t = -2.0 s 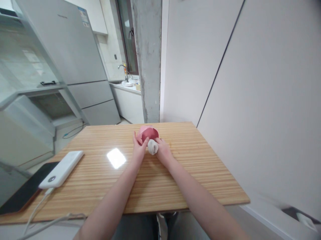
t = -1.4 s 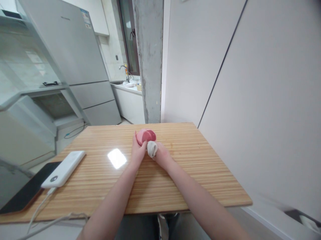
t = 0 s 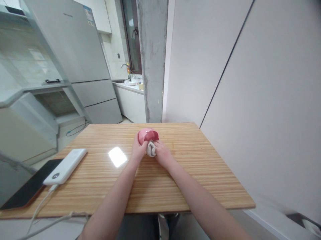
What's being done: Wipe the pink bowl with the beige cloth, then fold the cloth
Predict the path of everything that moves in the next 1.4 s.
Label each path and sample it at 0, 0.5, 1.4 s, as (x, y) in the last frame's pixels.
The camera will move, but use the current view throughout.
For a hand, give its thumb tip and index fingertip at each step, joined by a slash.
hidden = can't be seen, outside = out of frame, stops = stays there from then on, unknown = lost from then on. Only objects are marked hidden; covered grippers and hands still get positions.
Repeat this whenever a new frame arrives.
pink bowl: (148, 136) (149, 136) (151, 143)
beige cloth: (151, 149) (153, 148) (160, 140)
left hand: (148, 141)/(143, 131) (150, 139)/(143, 131) (151, 141)/(147, 136)
right hand: (150, 150)/(147, 149) (152, 149)/(149, 148) (161, 144)/(155, 137)

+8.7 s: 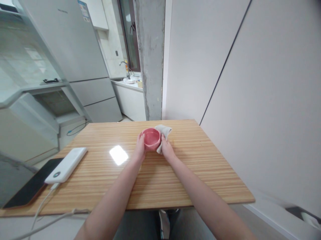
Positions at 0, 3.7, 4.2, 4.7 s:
beige cloth: (163, 133) (167, 139) (168, 137) (164, 141)
left hand: (146, 134)/(145, 131) (151, 136)/(149, 135) (152, 137)/(152, 135) (150, 138)/(149, 134)

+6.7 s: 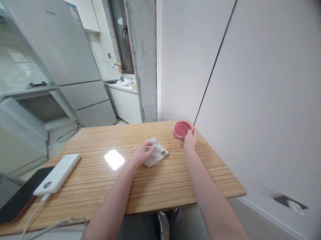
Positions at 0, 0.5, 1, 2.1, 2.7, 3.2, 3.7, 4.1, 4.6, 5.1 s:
pink bowl: (183, 130) (188, 134) stops
beige cloth: (155, 152) (153, 152) (154, 152) (151, 146) (148, 145) (145, 148) (150, 147) (192, 159) (199, 159) (199, 159)
left hand: (156, 149)/(154, 146) (158, 161)/(156, 157) (154, 160)/(156, 158) (130, 146)/(129, 147) (128, 148)/(128, 146) (154, 153)/(160, 150) (151, 142)/(151, 149) (161, 149)/(157, 156) (156, 150)/(155, 152) (152, 153)/(155, 151)
right hand: (188, 130)/(188, 126) (196, 134)/(196, 130) (196, 133)/(199, 128) (170, 141)/(173, 135) (165, 142)/(166, 137) (159, 143)/(154, 139) (149, 153)/(150, 150) (199, 162)/(192, 151) (166, 150)/(161, 142) (151, 151)/(145, 146)

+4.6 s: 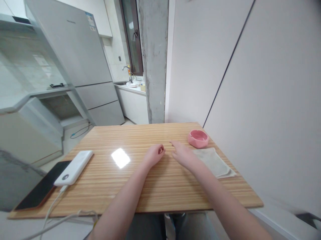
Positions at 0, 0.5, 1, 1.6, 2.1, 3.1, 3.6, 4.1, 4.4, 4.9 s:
pink bowl: (199, 139) (199, 139) (199, 139) (195, 134) (161, 142) (112, 142) stops
beige cloth: (214, 163) (214, 163) (214, 163) (214, 163) (214, 163) (214, 163) (183, 160) (100, 171) stops
left hand: (164, 151)/(163, 153) (160, 154)/(163, 152) (162, 152)/(164, 151) (163, 151)/(163, 153) (161, 153)/(161, 146) (120, 147)/(114, 144) (148, 154)/(150, 149) (107, 175)/(110, 170) (134, 159)/(135, 155) (163, 155)/(166, 152)
right hand: (175, 152)/(170, 143) (159, 152)/(153, 147) (164, 145)/(160, 136) (187, 135)/(188, 135) (158, 152)/(160, 151) (180, 146)/(179, 143) (189, 161)/(187, 153) (171, 149)/(168, 147) (166, 145)/(163, 144) (162, 152)/(156, 148)

